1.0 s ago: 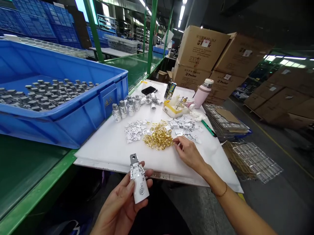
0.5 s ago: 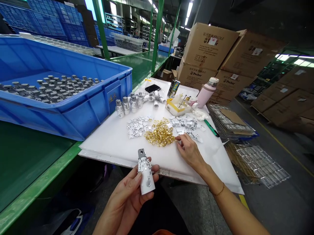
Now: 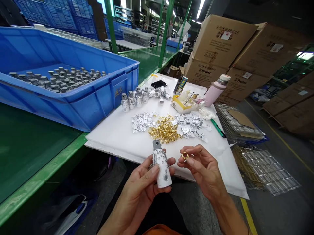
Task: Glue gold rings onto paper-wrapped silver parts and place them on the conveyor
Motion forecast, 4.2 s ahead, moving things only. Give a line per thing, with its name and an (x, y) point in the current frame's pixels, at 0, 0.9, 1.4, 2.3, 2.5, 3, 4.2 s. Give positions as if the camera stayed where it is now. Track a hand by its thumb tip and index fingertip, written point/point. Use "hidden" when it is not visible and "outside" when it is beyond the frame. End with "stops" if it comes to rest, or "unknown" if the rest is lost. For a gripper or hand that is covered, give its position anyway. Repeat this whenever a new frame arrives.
white and silver tapered part: (161, 165) (163, 166) (159, 163) (156, 160) (154, 160) (150, 158) (143, 157)
small gold ring: (185, 156) (176, 163) (172, 175) (166, 169) (165, 169) (161, 167) hidden
left hand: (162, 166)/(166, 152) (164, 167)/(168, 156) (164, 168)/(159, 153) (160, 167)/(154, 153) (160, 167)/(154, 153) (154, 165)/(150, 151) (154, 166)/(142, 143)
right hand: (188, 158)/(188, 155) (179, 168)/(176, 159) (177, 181)/(171, 174) (170, 175)/(167, 171) (169, 174)/(166, 169) (166, 170)/(161, 167) unknown

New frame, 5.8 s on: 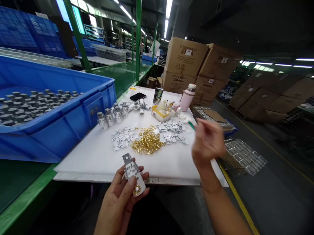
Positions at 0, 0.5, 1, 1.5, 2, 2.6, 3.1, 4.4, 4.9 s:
white and silver tapered part: (133, 175) (148, 175) (157, 172) (162, 173) (161, 173) (161, 173) (162, 173) (163, 173) (162, 175)
small gold ring: (137, 189) (145, 190) (156, 188) (161, 188) (160, 188) (160, 190) (160, 190) (160, 189) (158, 192)
white squeeze glue bottle: hidden (200, 150) (204, 157) (204, 159) (205, 161) (211, 165) (210, 166) (209, 168) (218, 168)
left hand: (139, 172)/(134, 162) (146, 173)/(150, 165) (156, 170)/(159, 161) (160, 172)/(163, 162) (159, 172)/(161, 162) (159, 172)/(161, 162) (159, 172)/(162, 162) (159, 172)/(158, 163) (158, 173)/(161, 164)
right hand: (194, 123)/(194, 117) (196, 150)/(194, 148) (205, 151)/(197, 156) (205, 154)/(197, 157) (203, 156)/(196, 159) (213, 160)/(204, 161) (209, 160)/(201, 161) (207, 163)/(199, 163) (221, 163)/(208, 162)

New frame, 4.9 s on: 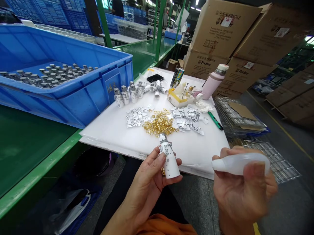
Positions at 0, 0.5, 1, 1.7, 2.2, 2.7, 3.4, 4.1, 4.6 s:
white and silver tapered part: (169, 157) (171, 158) (171, 158) (172, 158) (167, 156) (169, 153) (164, 160) (167, 169) (164, 168)
small gold ring: (163, 172) hidden hidden hidden hidden (167, 165) (160, 173) (160, 175) (157, 177)
white squeeze glue bottle: (241, 164) (230, 161) (232, 163) (234, 168) (231, 132) (223, 130) (218, 134) stops
small white panel piece: hidden hidden hidden hidden hidden hidden (202, 141) (171, 167) (166, 169)
left hand: (165, 154)/(170, 146) (166, 154)/(175, 145) (166, 155)/(175, 146) (167, 155)/(176, 146) (166, 155)/(169, 143) (170, 154)/(165, 140) (165, 156)/(166, 150) (166, 157)/(176, 156) (164, 159)/(175, 158)
right hand: (250, 160)/(230, 155) (233, 156)/(219, 155) (236, 157)/(221, 157) (236, 162)/(221, 162) (227, 129)/(220, 131) (217, 132)/(215, 130) (204, 138)/(205, 140) (182, 171)/(174, 169) (186, 194)/(169, 186)

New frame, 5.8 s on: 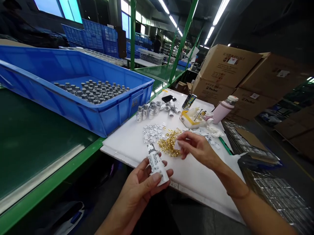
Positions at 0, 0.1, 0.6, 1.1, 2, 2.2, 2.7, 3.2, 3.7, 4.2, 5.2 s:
white and silver tapered part: (157, 165) (164, 167) (181, 177) (187, 184) (188, 186) (188, 186) (187, 187) (189, 170) (189, 170) (186, 168) (191, 171)
small gold ring: hidden hidden hidden hidden hidden hidden hidden hidden hidden (194, 178) (199, 183)
white squeeze glue bottle: (233, 161) (233, 161) (233, 161) (233, 161) (233, 161) (233, 161) (233, 161) (233, 161) (233, 161) (240, 160) (257, 191)
small white panel piece: (178, 144) (174, 161) (193, 178) (197, 186) (192, 193) (192, 193) (193, 197) (185, 177) (185, 177) (183, 178) (187, 182)
left hand: (164, 171)/(162, 156) (171, 174)/(168, 156) (185, 182)/(183, 165) (183, 186)/(192, 179) (189, 190)/(194, 182) (191, 190)/(195, 181) (196, 199)/(189, 170) (187, 178)/(182, 181) (186, 178)/(181, 179) (184, 174)/(182, 181) (186, 177)/(191, 177)
right hand: (177, 142)/(176, 143) (182, 160)/(178, 160) (202, 185)/(198, 185) (207, 197)/(204, 187) (209, 208)/(195, 198) (209, 208)/(196, 199) (198, 202)/(194, 189) (189, 181)/(189, 177) (191, 189)/(188, 175) (244, 161)/(250, 158) (257, 183)/(245, 181)

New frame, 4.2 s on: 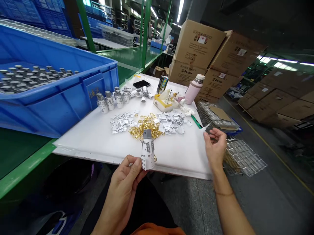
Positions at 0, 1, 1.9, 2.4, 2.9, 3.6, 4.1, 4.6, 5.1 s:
white and silver tapered part: (148, 151) (153, 153) (152, 154) (152, 153) (152, 154) (123, 153) (108, 156) (106, 156) (121, 140)
small gold ring: (155, 159) (161, 162) (160, 162) (160, 162) (160, 162) (131, 160) (118, 163) (116, 162) hidden
white squeeze glue bottle: (203, 133) (200, 155) (198, 159) (201, 163) (201, 161) (198, 139) stops
small white panel piece: (144, 161) (149, 165) (148, 165) (148, 165) (148, 165) (118, 164) (103, 169) (102, 168) (119, 152)
small white panel piece: hidden hidden hidden hidden hidden hidden hidden (136, 125) (138, 148)
left hand: (144, 158)/(144, 165) (147, 160)/(154, 158) (146, 161)/(154, 159) (146, 162)/(154, 158) (146, 162)/(154, 159) (118, 163)/(125, 157) (103, 167)/(112, 158) (100, 167)/(109, 160) (116, 153)/(121, 149)
right hand: (205, 133)/(210, 129) (202, 149)/(194, 150) (196, 152)/(192, 152) (198, 158)/(191, 157) (200, 155)/(191, 155) (196, 138)/(203, 134) (132, 126)/(136, 125) (134, 123)/(138, 123) (141, 147)/(141, 147)

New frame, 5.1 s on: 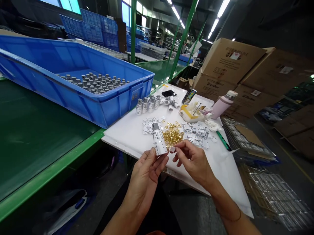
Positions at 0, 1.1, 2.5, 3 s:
white and silver tapered part: (159, 140) (164, 146) (174, 149) (178, 152)
small white panel piece: (156, 149) (162, 155) (171, 158) (175, 161)
small white panel piece: (172, 149) (173, 150) (190, 156) (185, 158)
left hand: (155, 149)/(158, 147) (161, 155)/(163, 153) (171, 158)/(171, 158) (174, 159)/(176, 160)
right hand: (176, 149)/(175, 150) (178, 159)/(176, 150) (193, 163)/(189, 159) (189, 164)/(186, 157)

